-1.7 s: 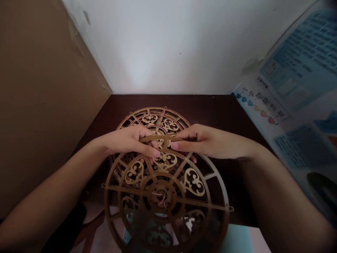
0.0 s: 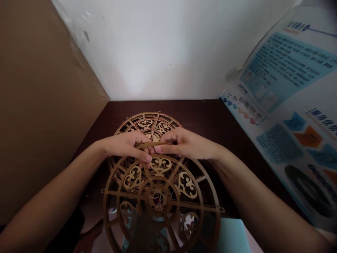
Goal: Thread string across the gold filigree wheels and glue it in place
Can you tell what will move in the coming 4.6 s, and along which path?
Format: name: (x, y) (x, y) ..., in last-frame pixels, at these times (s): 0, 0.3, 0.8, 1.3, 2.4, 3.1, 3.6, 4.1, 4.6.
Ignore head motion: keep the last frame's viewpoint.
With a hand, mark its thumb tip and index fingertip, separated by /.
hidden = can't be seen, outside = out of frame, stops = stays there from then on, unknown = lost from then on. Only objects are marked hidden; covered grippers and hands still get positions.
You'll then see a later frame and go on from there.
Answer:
gold filigree wheel with red and white wires: (156, 200) (154, 197) (152, 193) (152, 192) (154, 196) (146, 194) (145, 195) (143, 194) (142, 194)
plain gold spoked ring frame: (155, 197) (154, 195) (151, 191) (151, 190) (153, 192) (144, 194) (144, 122) (159, 97) (160, 108)
left hand: (153, 162)/(151, 160) (153, 150)/(152, 155) (150, 126)/(151, 148) (148, 128)/(153, 147) (129, 149)/(142, 143) (138, 147)/(147, 141) (143, 151)/(152, 141) (150, 154)/(151, 152) (151, 154)/(141, 153)
right hand: (155, 151)/(161, 157) (156, 144)/(154, 147) (160, 141)/(157, 140) (161, 139)/(158, 140) (158, 142)/(155, 142) (160, 142)/(156, 140) (177, 118)/(175, 122) (197, 108)/(192, 109) (194, 109)/(192, 113)

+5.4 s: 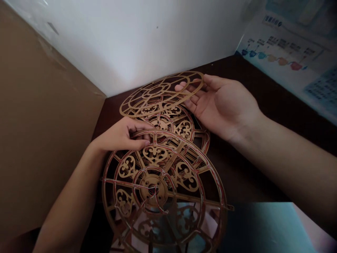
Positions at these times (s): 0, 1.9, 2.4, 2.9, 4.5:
gold filigree wheel with red and white wires: (153, 190) (155, 192) (148, 192) (147, 193) (144, 195)
plain gold spoked ring frame: (157, 90) (171, 91) stops
left hand: (150, 146)/(157, 141) (155, 126)/(155, 139) (149, 121)/(156, 135) (142, 134)/(162, 129) (135, 139)/(155, 139)
right hand: (197, 74)/(197, 85) (172, 94)/(175, 95) (147, 148)/(137, 137) (147, 146)/(138, 139) (143, 149)/(139, 143)

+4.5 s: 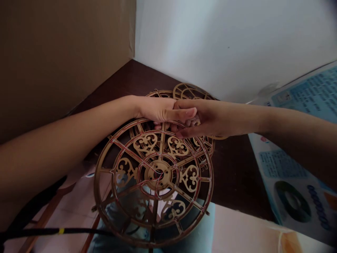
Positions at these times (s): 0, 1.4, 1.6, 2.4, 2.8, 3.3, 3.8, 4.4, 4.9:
left hand: (206, 123)/(186, 131) (204, 125)/(189, 131) (205, 125)/(190, 131) (197, 124)/(190, 132) (197, 122)/(187, 134) (200, 128)/(188, 132) (199, 128)/(184, 134) (202, 131)/(183, 134) (202, 128)/(187, 135)

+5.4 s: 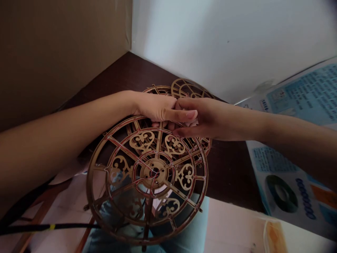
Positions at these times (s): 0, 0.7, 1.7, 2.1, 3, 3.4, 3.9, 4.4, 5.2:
gold filigree wheel with red and white wires: (155, 174) (155, 174) (155, 174) (158, 174) (184, 156) (172, 159) (169, 158) (169, 154) (174, 160)
plain gold spoked ring frame: (194, 96) (194, 96) (194, 96) (194, 96) (194, 96) (197, 105) (194, 103) (243, 82) (174, 159)
left hand: (202, 126)/(183, 132) (199, 127)/(184, 132) (205, 126)/(184, 130) (198, 129)/(181, 128) (187, 114)/(182, 104) (187, 115)/(178, 109) (192, 85)/(179, 108) (184, 74)/(178, 106) (194, 88)/(183, 110)
right hand: (173, 133)/(174, 124) (173, 134)/(174, 124) (171, 134)/(174, 124) (179, 124)/(177, 125) (254, 100)/(211, 109) (216, 118)/(222, 118) (193, 99)/(201, 92) (229, 87)/(258, 62) (173, 185)/(175, 137)

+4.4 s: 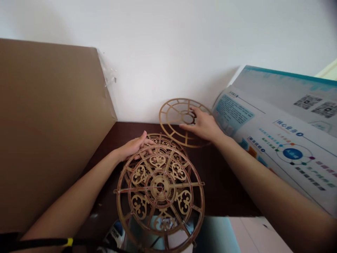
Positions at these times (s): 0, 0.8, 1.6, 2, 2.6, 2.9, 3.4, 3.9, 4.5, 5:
gold filigree wheel with red and white wires: (160, 187) (162, 190) (162, 190) (163, 190) (161, 190) (161, 189) (161, 190) (161, 190) (161, 189) (163, 194)
plain gold spoked ring frame: (188, 119) (162, 189) (161, 190) (162, 190) (160, 192) (160, 191) (161, 192) (160, 192) (161, 193) (161, 200)
left hand: (148, 131)/(156, 146) (155, 138)/(158, 148) (156, 141)/(158, 150) (157, 144)/(158, 151) (157, 147)/(156, 153) (156, 146)/(157, 152) (157, 151)/(159, 152) (157, 147)/(157, 153) (157, 151)/(157, 153) (163, 152)/(156, 161)
right hand: (180, 125)/(188, 108) (166, 213)/(151, 172) (164, 213)/(152, 175) (168, 213)/(153, 179) (164, 210)/(154, 175) (163, 210)/(154, 176) (165, 213)/(154, 176) (165, 214)/(152, 178) (160, 149)/(159, 150) (162, 153)/(165, 157)

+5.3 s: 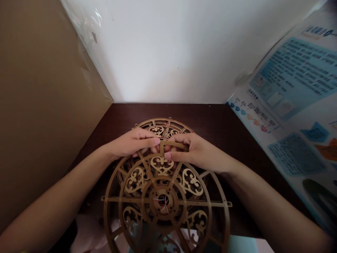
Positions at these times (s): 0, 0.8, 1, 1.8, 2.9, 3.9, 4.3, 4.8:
gold filigree wheel with red and white wires: (163, 201) (167, 214) (161, 216) (161, 216) (163, 212) (165, 170) (161, 157) (155, 149)
plain gold spoked ring frame: (162, 200) (166, 214) (160, 215) (160, 215) (163, 210) (165, 169) (161, 156) (155, 148)
left hand: (166, 146)/(157, 153) (165, 170)/(160, 158) (169, 172)/(156, 167) (168, 161)/(151, 165) (176, 177)/(169, 162) (187, 130)/(170, 136) (169, 132)/(167, 125) (162, 123)/(160, 121)
right hand: (163, 161)/(164, 155) (160, 161)/(166, 164) (156, 162)/(167, 165) (163, 156)/(172, 163) (164, 159)/(174, 159) (191, 129)/(188, 144) (170, 114)/(176, 126) (172, 117)/(175, 126)

